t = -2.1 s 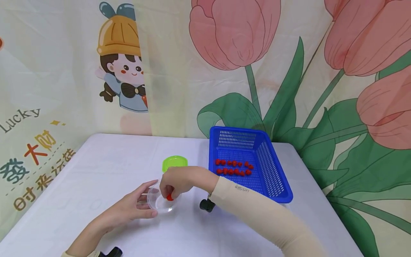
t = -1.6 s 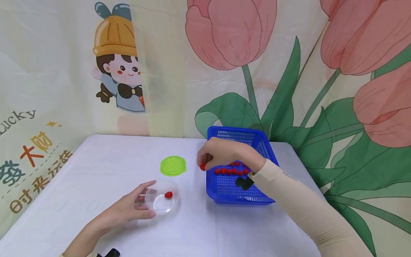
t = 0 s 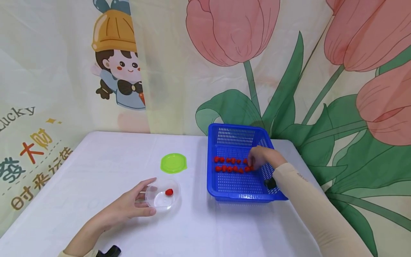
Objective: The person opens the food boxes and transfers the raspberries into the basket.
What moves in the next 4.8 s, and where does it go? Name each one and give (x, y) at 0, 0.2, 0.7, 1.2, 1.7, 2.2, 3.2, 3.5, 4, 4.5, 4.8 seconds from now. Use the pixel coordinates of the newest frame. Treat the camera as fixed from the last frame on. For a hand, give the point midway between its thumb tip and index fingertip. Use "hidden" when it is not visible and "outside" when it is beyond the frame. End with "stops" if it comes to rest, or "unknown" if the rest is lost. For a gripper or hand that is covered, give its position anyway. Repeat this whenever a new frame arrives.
right hand: (242, 167) (242, 167) (241, 168) (240, 167) (226, 159) (191, 164) (153, 193) (152, 196) (154, 196) stops

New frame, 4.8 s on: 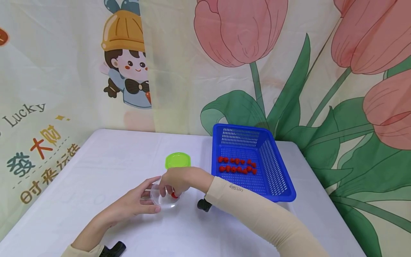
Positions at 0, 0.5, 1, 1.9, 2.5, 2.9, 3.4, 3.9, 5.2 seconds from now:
red raspberry: (174, 195) (173, 196) (173, 197) (171, 198) (175, 190) (202, 170) (244, 158) (257, 163) (260, 171)
right hand: (161, 196) (162, 197) (163, 198) (162, 197) (167, 189) (192, 170) (234, 157) (246, 163) (250, 170)

